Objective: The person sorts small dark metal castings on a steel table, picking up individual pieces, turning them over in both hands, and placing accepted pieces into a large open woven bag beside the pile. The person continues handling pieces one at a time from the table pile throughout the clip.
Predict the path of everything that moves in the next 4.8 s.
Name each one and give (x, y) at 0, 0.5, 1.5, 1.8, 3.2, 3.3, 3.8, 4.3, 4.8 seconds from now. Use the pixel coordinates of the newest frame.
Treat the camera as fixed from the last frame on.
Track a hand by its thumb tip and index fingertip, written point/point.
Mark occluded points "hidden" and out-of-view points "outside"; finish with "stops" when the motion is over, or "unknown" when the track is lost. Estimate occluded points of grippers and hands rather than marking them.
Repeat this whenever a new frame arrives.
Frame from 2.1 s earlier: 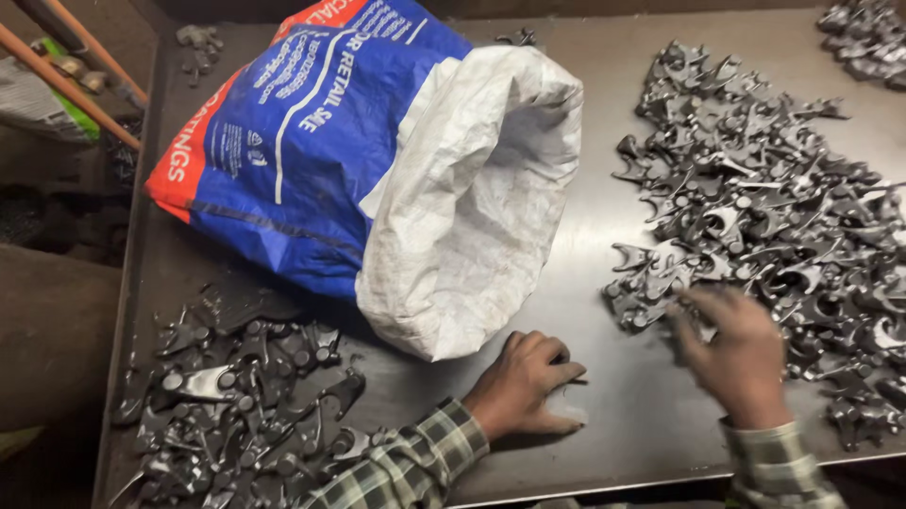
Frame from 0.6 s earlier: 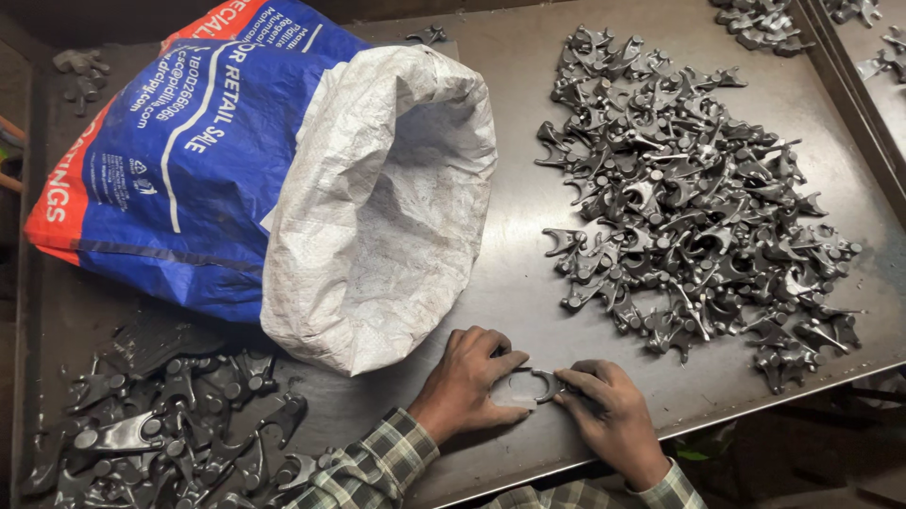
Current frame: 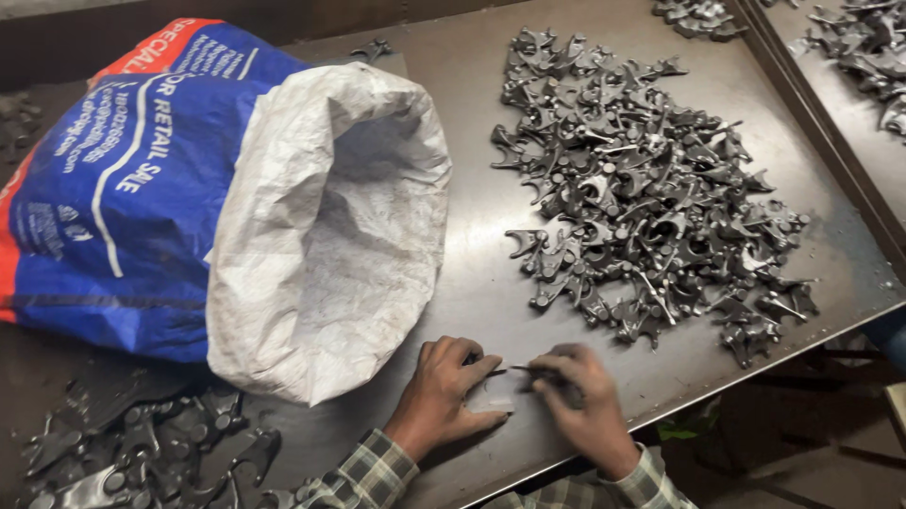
forked metal casting: (538, 376) (610, 333) hidden hidden hidden hidden hidden hidden hidden
forked metal casting: (595, 310) (579, 318) (533, 382) (522, 382) (586, 379) (588, 386) (553, 397) hidden hidden
forked metal casting: hidden hidden (582, 330) (582, 330) (549, 377) (549, 377) (522, 382) (581, 339) hidden
right hand: (542, 387)/(539, 361) (593, 339)/(604, 316) (543, 391)/(540, 364) (537, 395)/(532, 365) (571, 380)/(571, 356) (572, 382)/(572, 355) (543, 395)/(541, 369) (571, 342)/(578, 341) (538, 282)/(547, 261)

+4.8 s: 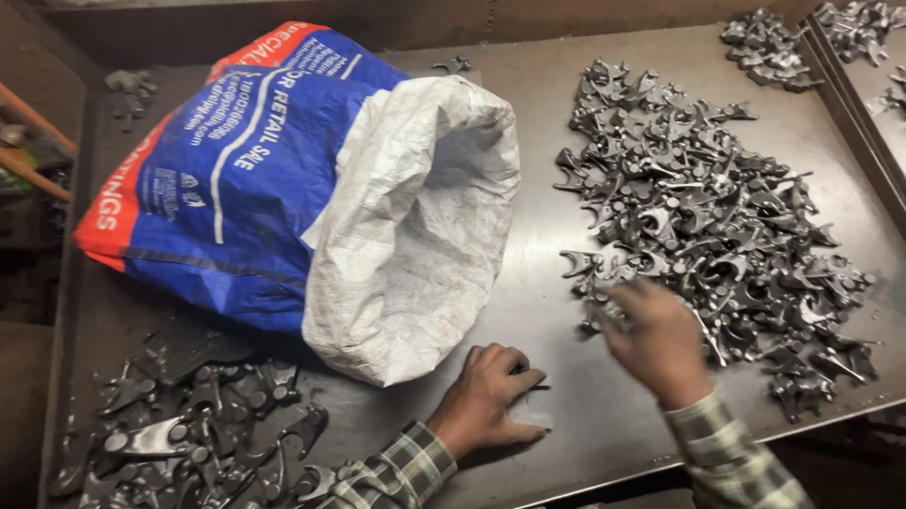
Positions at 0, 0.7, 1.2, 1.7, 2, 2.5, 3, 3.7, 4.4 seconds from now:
forked metal casting: (597, 317) (581, 401) (554, 409) (679, 396) (664, 422) hidden hidden hidden hidden
forked metal casting: hidden hidden (662, 346) (660, 356) (639, 378) (593, 411) (555, 404) hidden hidden
forked metal casting: hidden hidden hidden hidden hidden (633, 367) (633, 367) (631, 377) (574, 406)
right hand: (587, 308)/(597, 288) (590, 415)/(594, 384) (564, 424)/(568, 395) (655, 386)/(673, 366) (640, 414)/(659, 400) (597, 431)/(603, 400) (557, 425)/(556, 388) (632, 394)/(619, 355) (582, 421)/(585, 387)

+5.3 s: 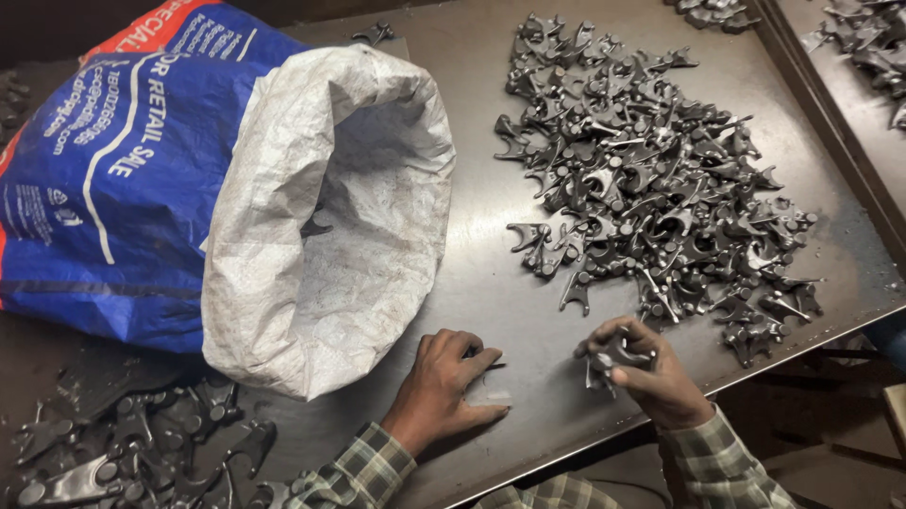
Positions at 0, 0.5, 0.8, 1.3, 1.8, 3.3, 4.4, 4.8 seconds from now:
forked metal casting: (575, 293) (569, 313) (541, 369) (513, 377) (608, 315) hidden hidden hidden
forked metal casting: hidden hidden (544, 257) (544, 257) (544, 257) (535, 355) (519, 375) (518, 374)
right hand: (615, 376)/(602, 343) (583, 318)/(576, 294) (550, 381)/(554, 357) (526, 390)/(527, 364) (586, 333)/(584, 307) (544, 361)/(541, 332) (532, 389)/(530, 360) (529, 388)/(529, 358)

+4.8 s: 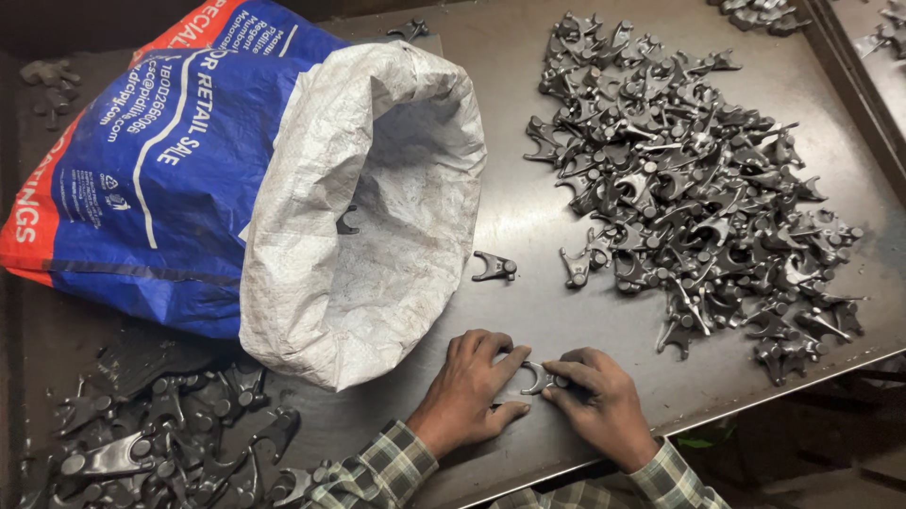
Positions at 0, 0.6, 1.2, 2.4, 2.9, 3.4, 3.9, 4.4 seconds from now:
forked metal casting: (493, 267) (493, 267) (581, 351) hidden hidden hidden hidden hidden
forked metal casting: (575, 269) (575, 269) (575, 269) (575, 269) (589, 292) (542, 373) (579, 362) hidden
right hand: (548, 393)/(550, 362) (528, 300)/(562, 310) (581, 364)/(585, 329) (719, 317)/(729, 261) (581, 299)/(586, 282) (556, 389)/(557, 359) (586, 367)/(582, 345) (703, 194)/(748, 170)

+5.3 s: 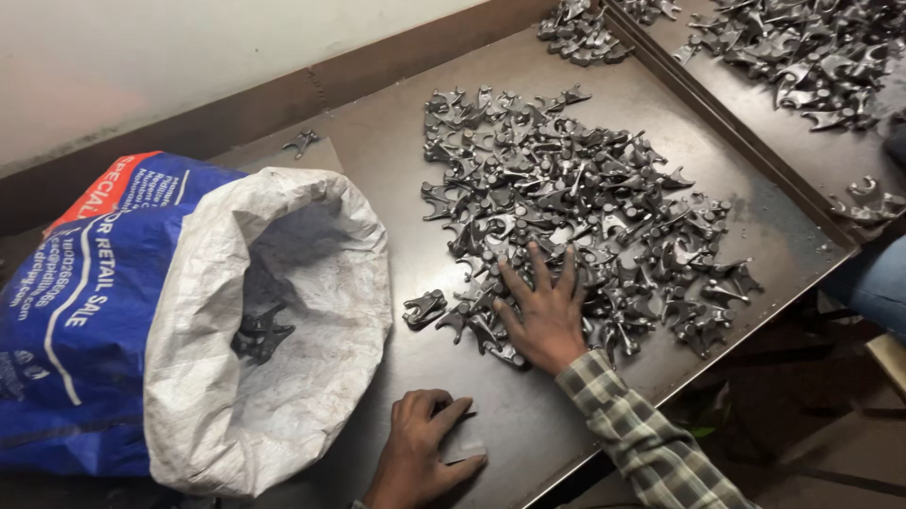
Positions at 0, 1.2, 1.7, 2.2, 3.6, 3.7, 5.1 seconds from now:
forked metal casting: hidden (505, 417) (491, 427) (620, 383) hidden hidden hidden
forked metal casting: hidden hidden hidden hidden (543, 413) (525, 417) hidden
right hand: (497, 303)/(506, 259) (515, 430)/(510, 400) (502, 438)/(496, 412) (602, 379)/(595, 363) (549, 429)/(543, 392) (536, 429)/(528, 396) (629, 386)/(605, 359)

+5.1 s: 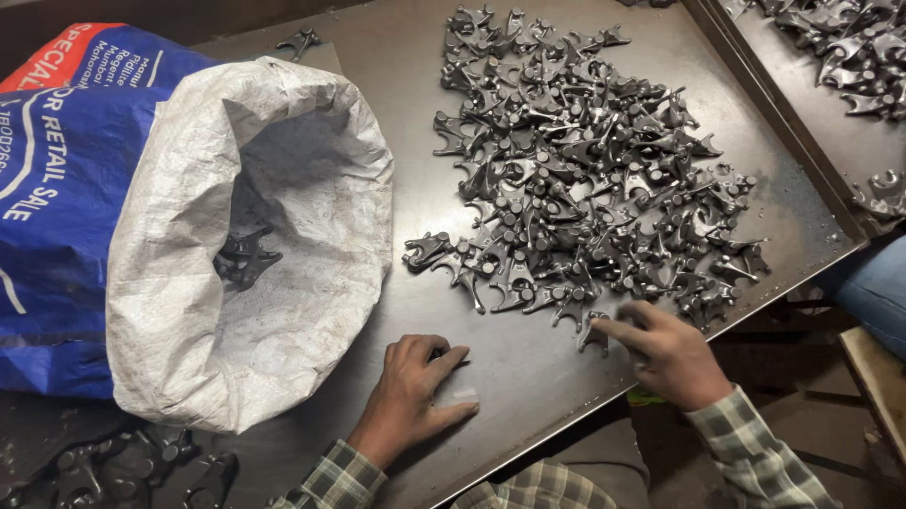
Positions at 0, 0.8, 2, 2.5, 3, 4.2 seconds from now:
forked metal casting: (595, 332) (523, 367) hidden hidden hidden hidden
forked metal casting: (569, 308) (569, 308) (573, 312) (535, 364) (491, 365) hidden
right hand: (618, 350)/(599, 323) (533, 378)/(527, 348) (620, 330)/(580, 293) (550, 381)/(549, 346) (508, 379)/(501, 349) (552, 306)/(555, 281)

